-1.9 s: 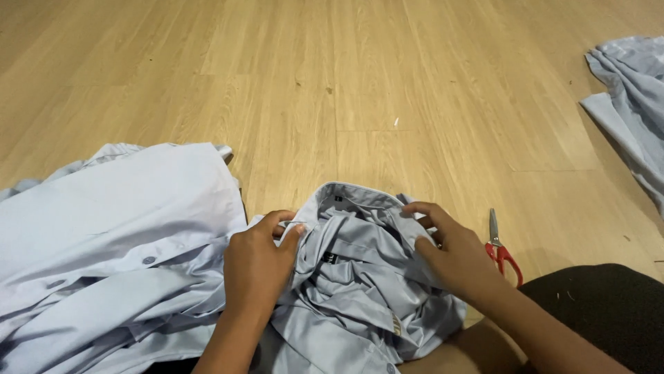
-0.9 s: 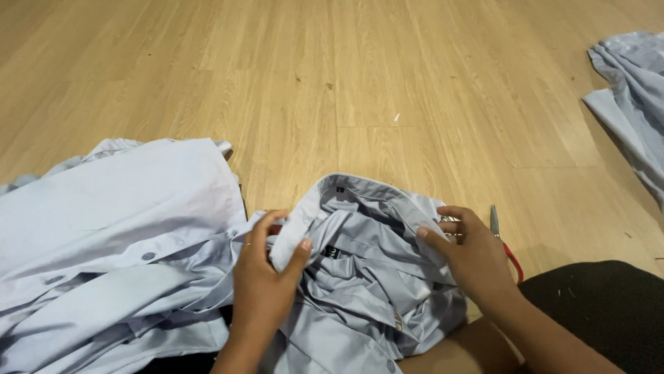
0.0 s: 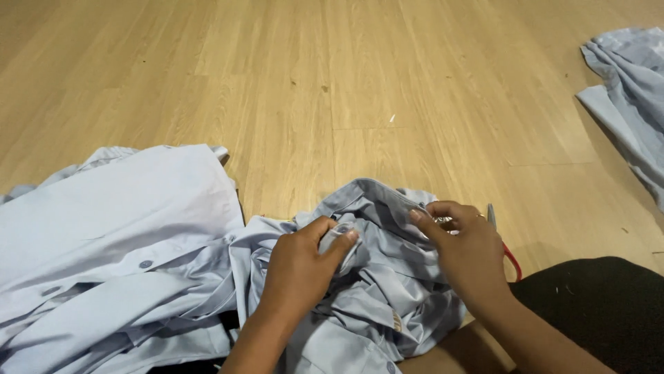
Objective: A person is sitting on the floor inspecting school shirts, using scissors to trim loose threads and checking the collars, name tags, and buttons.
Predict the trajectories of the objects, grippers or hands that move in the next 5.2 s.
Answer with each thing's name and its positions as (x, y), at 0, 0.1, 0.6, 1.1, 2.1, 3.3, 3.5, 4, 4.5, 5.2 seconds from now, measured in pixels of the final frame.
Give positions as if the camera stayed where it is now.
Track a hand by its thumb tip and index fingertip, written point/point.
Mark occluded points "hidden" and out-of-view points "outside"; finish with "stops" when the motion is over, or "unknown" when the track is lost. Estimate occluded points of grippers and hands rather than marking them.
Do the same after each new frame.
light blue uniform shirt with name tag and badges: (358, 283) (359, 284) (357, 283) (358, 284) (354, 290) (360, 279) (350, 276) (352, 279) (355, 278) (383, 229)
left hand: (355, 233)/(341, 244) (347, 229)/(316, 257) (342, 233)/(333, 233) (382, 258)/(380, 257) (390, 285)/(381, 284) (350, 247)/(351, 221) (428, 266)/(400, 221) (381, 249)/(378, 239) (326, 218)/(322, 216) (398, 185)/(391, 180)
right hand: (413, 213)/(422, 219) (419, 216)/(422, 217) (421, 227)/(423, 228) (387, 240)/(388, 246) (402, 291)/(403, 291) (459, 199)/(461, 197) (386, 234)/(386, 222) (427, 251)/(403, 211) (436, 272)/(444, 261) (484, 181)/(478, 164)

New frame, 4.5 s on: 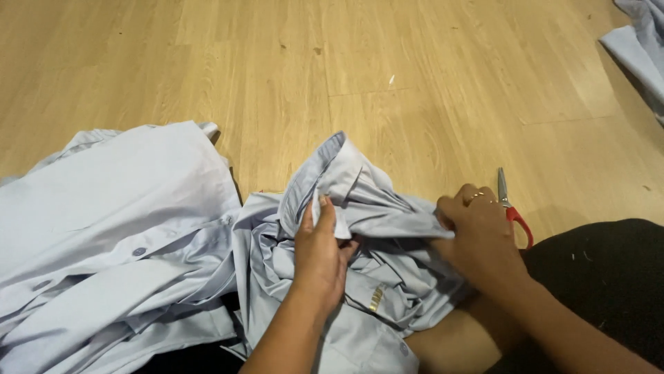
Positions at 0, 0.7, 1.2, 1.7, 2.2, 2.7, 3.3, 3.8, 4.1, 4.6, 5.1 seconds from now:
light blue uniform shirt with name tag and badges: (358, 255) (385, 203) (387, 186) (384, 182) (402, 206) (403, 214) (357, 155) (366, 168) (366, 182) (358, 188) (373, 206)
left hand: (323, 195)/(320, 192) (400, 154)/(392, 149) (344, 214)/(344, 207) (316, 213)/(327, 203) (359, 224)/(377, 237) (403, 217)/(400, 215) (284, 190)/(290, 188) (329, 194)/(330, 182) (335, 235)/(338, 215) (317, 232)/(328, 215) (340, 165)/(332, 145)
right hand: (443, 244)/(451, 233) (495, 144)/(489, 125) (453, 200)/(450, 192) (488, 202)/(489, 195) (528, 150)/(480, 159) (441, 218)/(490, 234) (508, 172)/(512, 152) (487, 218)/(505, 206) (415, 250)/(419, 210) (425, 237)/(423, 212) (394, 325)/(373, 305)

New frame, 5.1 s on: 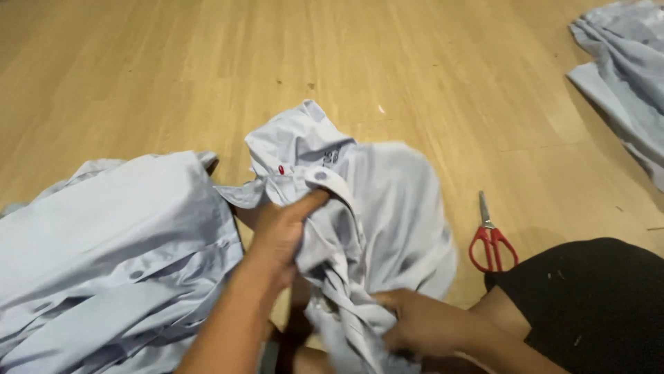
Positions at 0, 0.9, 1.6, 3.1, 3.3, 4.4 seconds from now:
light blue uniform shirt with name tag and badges: (358, 229) (349, 234) (351, 230) (363, 244) (365, 244) (348, 254)
left hand: (326, 191)/(320, 173) (355, 222)/(363, 230) (343, 185)/(357, 204) (244, 229)/(235, 193) (250, 220)/(241, 213) (314, 233)/(304, 223)
right hand: (381, 344)/(361, 325) (359, 255)/(361, 244) (357, 247)/(354, 222) (466, 200)/(468, 203) (468, 196)/(501, 193) (391, 230)/(409, 227)

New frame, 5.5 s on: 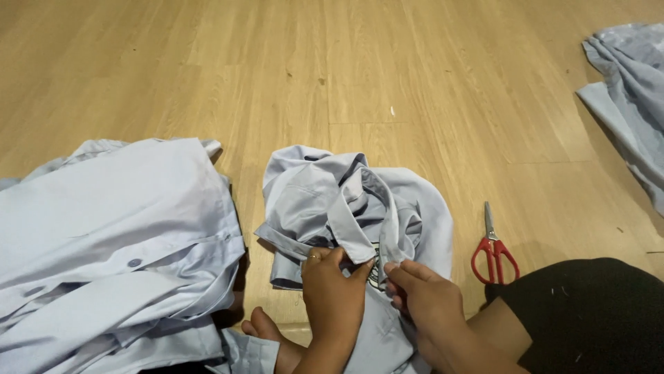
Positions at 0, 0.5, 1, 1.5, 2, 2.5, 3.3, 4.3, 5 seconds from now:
left hand: (371, 259)/(354, 267) (362, 266)/(353, 274) (356, 270)/(350, 279) (352, 272)/(349, 276) (352, 272)/(349, 275) (347, 275)/(341, 273) (357, 282)/(352, 285) (354, 276)/(355, 272) (352, 278)/(353, 276)
right hand: (376, 265)/(390, 272) (376, 276)/(390, 279) (359, 277)/(362, 279) (359, 280)/(373, 287) (355, 273)/(365, 283) (358, 277)/(365, 283) (362, 286)/(379, 295) (374, 278)/(372, 284) (366, 275)/(371, 283)

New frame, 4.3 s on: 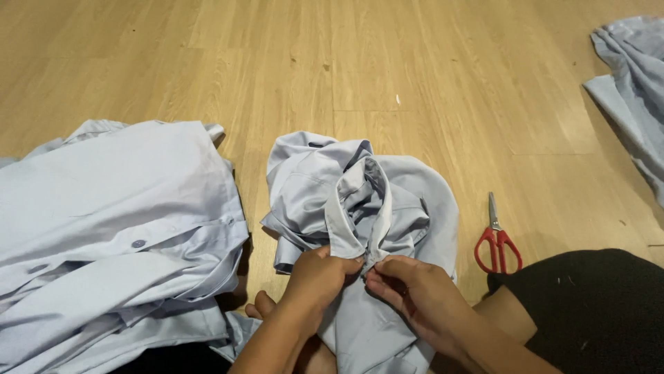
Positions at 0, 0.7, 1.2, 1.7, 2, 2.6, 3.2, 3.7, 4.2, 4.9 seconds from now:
left hand: (360, 263)/(361, 259) (356, 266)/(357, 264) (354, 280)/(361, 255) (369, 246)/(361, 241) (369, 260)/(363, 269) (366, 260)/(369, 259) (360, 244)/(352, 274) (361, 245)/(359, 271) (353, 249)/(359, 265) (359, 255)/(361, 270)
right hand: (379, 265)/(378, 272) (371, 263)/(376, 270) (369, 260)/(379, 263) (365, 266)/(383, 276) (372, 272)/(394, 282) (374, 266)/(392, 272) (365, 266)/(367, 252) (371, 265)/(376, 255) (371, 261)/(369, 251) (367, 258)/(379, 266)

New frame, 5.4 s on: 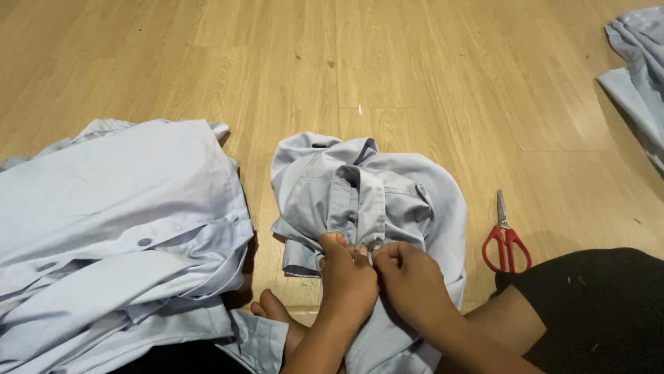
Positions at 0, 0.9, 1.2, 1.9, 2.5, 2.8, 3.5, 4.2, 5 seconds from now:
light blue uniform shirt with name tag and badges: (370, 241) (373, 240) (377, 238) (388, 238) (383, 257) (388, 217) (369, 212) (362, 236) (366, 239)
left hand: (359, 251)/(348, 243) (305, 223)/(308, 178) (333, 219)/(327, 185) (291, 171)/(288, 189) (293, 208)/(287, 198) (251, 121)/(249, 137) (333, 239)/(297, 210) (377, 300)/(369, 294) (373, 290)/(382, 257)
right hand: (378, 253)/(378, 266) (436, 228)/(442, 208) (409, 237)/(428, 200) (462, 197)/(455, 192) (454, 215)/(447, 206) (488, 163)/(493, 159) (431, 217)/(437, 216) (381, 278)/(383, 290) (383, 241)/(389, 260)

